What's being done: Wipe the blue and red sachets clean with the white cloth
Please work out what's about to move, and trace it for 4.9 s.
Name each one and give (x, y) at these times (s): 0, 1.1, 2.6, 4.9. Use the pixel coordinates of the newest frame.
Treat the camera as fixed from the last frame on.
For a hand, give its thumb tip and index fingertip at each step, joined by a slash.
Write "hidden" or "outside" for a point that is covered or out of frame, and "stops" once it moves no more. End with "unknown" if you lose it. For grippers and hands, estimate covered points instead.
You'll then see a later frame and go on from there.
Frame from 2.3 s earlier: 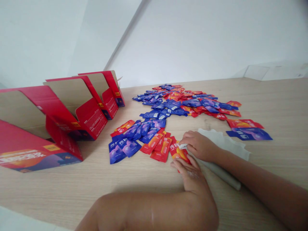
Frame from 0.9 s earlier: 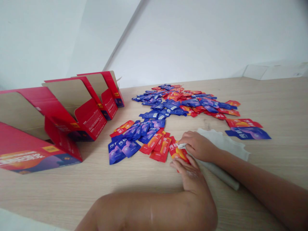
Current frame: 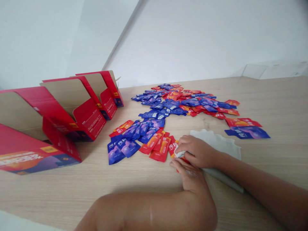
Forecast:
white cloth: (219, 153) (218, 153) (220, 153) (215, 162)
left hand: (188, 170)/(183, 160) (188, 169)/(181, 160) (190, 169)/(185, 158) (196, 171)/(190, 161)
right hand: (187, 154)/(177, 156) (185, 155)/(177, 156) (186, 150)/(177, 153) (201, 116)/(170, 119)

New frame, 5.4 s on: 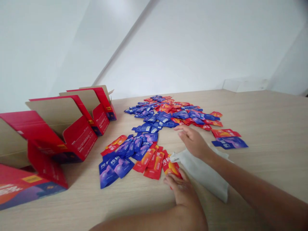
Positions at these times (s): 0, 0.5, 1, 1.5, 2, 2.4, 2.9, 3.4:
white cloth: (204, 172) (204, 166) (208, 161) (207, 158) (209, 158) (211, 164) (240, 157) (243, 156)
red sachet: (171, 168) (172, 171) (173, 170) (172, 168) (166, 158) (163, 156) (161, 155) (160, 157)
pair of red sachets: (226, 133) (226, 133) (226, 133) (226, 133) (226, 133) (226, 133) (219, 133) (217, 132)
left hand: (180, 182)/(178, 170) (182, 183)/(177, 172) (184, 185)/(180, 169) (182, 185)/(179, 169) (168, 169)/(168, 161) (169, 167)/(165, 156) (167, 167)/(163, 155) (169, 171)/(164, 155)
right hand: (179, 134)/(174, 130) (173, 163)/(168, 161) (175, 161)/(171, 161) (176, 156)/(173, 156) (178, 150)/(174, 148) (181, 144)/(182, 142) (219, 130)/(224, 131) (213, 134)/(218, 131)

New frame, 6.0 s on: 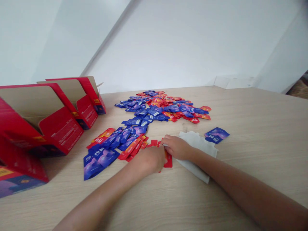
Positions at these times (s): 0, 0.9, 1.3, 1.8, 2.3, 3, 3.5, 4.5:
pair of red sachets: (163, 155) (154, 158) stops
left hand: (163, 162)/(163, 155) (177, 184)/(173, 160) (175, 186)/(173, 159) (174, 185)/(172, 158) (173, 176)/(171, 158) (174, 177)/(172, 161) (173, 173)/(170, 162) (175, 175)/(172, 162)
right hand: (167, 148)/(163, 148) (164, 151)/(159, 153) (167, 145)/(162, 146) (166, 149)/(162, 149) (164, 152)/(159, 154) (167, 145)/(162, 146) (165, 151)/(161, 152) (165, 150)/(159, 150)

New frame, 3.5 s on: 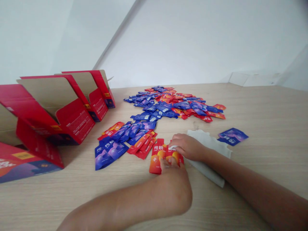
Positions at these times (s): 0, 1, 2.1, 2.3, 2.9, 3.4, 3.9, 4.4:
right hand: (174, 148)/(170, 149) (175, 147)/(169, 147) (177, 144)/(171, 143) (176, 145)/(168, 143) (176, 146)/(167, 142) (176, 144)/(169, 140) (176, 146)/(168, 142) (174, 151)/(165, 147)

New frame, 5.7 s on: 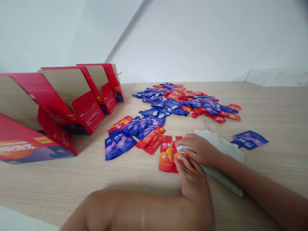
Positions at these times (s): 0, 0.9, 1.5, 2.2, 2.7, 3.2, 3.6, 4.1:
right hand: (183, 150)/(175, 146) (187, 155)/(175, 151) (187, 146)/(177, 141) (188, 145)/(177, 141) (184, 157)/(174, 153) (186, 144)/(178, 140) (184, 152)/(174, 147) (183, 156)/(173, 150)

